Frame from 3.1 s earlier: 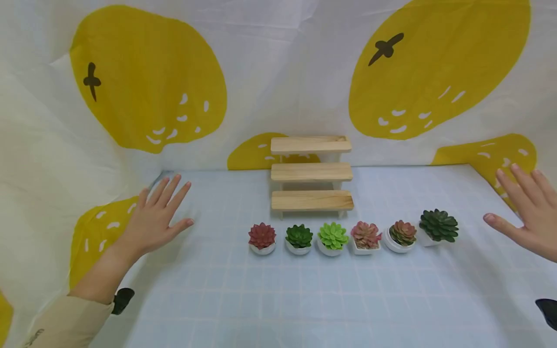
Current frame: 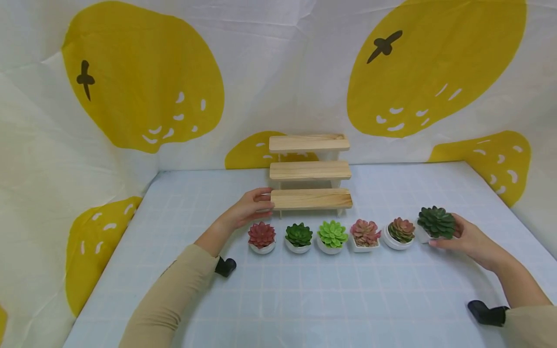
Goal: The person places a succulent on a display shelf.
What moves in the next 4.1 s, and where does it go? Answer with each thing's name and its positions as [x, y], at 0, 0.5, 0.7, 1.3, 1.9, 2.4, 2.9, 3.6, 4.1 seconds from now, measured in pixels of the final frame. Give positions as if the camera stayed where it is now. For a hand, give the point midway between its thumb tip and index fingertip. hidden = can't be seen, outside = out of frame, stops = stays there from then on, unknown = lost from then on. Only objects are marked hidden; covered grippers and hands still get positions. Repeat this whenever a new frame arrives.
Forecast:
large dark green succulent in square white pot: [434, 224] [433, 225] [434, 225] [436, 221] [440, 202] [429, 183] [414, 162] [382, 147] hidden
right hand: [441, 227] [437, 229] [437, 230] [439, 226] [442, 206] [432, 186] [415, 164] [381, 149] unknown

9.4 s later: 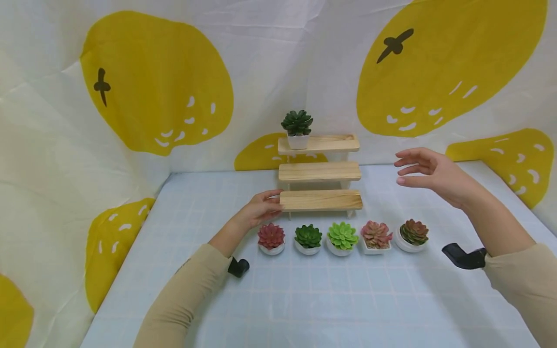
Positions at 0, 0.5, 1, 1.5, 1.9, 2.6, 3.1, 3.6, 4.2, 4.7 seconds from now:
red-green succulent in round white pot: [412, 235] [412, 235] [412, 235] [412, 235] [412, 235] [408, 235] [408, 234] [406, 232] [407, 224] [409, 213]
right hand: [399, 168] [416, 185] [417, 203] [419, 219] [418, 230] [412, 237] [412, 236] [410, 233] [412, 223] [413, 211]

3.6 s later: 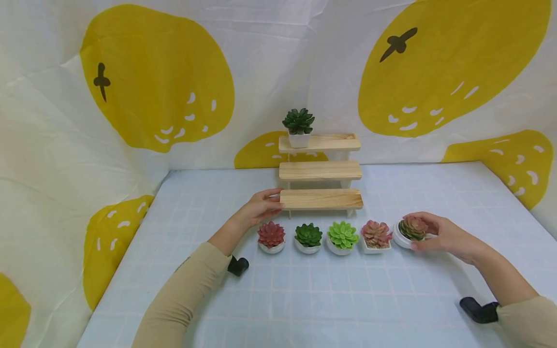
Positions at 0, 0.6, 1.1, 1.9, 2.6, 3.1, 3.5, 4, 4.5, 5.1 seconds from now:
red-green succulent in round white pot: [411, 232] [412, 222] [413, 211] [407, 192] [400, 173] [393, 162] [387, 156] [376, 148] [366, 140] [351, 134]
right hand: [411, 233] [412, 223] [413, 211] [410, 192] [402, 174] [393, 162] [385, 154] [375, 147] [365, 138] [348, 134]

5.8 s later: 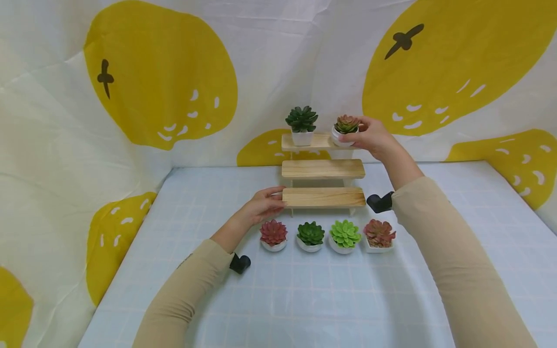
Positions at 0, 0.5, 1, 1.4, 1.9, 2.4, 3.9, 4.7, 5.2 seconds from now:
right hand: [343, 129] [341, 127] [342, 127] [350, 127] [365, 133] [372, 144] [393, 201] [389, 226] [387, 233]

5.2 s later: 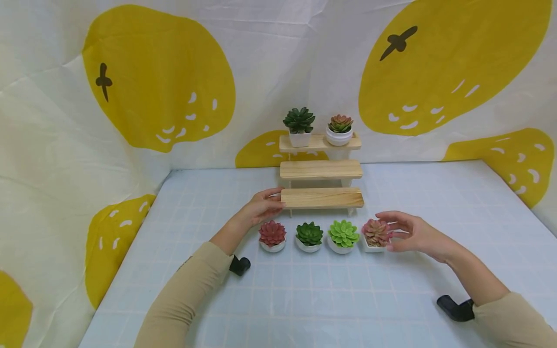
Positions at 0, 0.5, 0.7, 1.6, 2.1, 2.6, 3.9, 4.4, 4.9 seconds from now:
pink succulent in square white pot: [376, 235] [376, 236] [377, 235] [378, 229] [378, 220] [378, 212] [362, 184] [349, 175] [335, 168]
right hand: [384, 232] [380, 239] [380, 239] [382, 233] [382, 225] [383, 215] [366, 187] [354, 178] [338, 168]

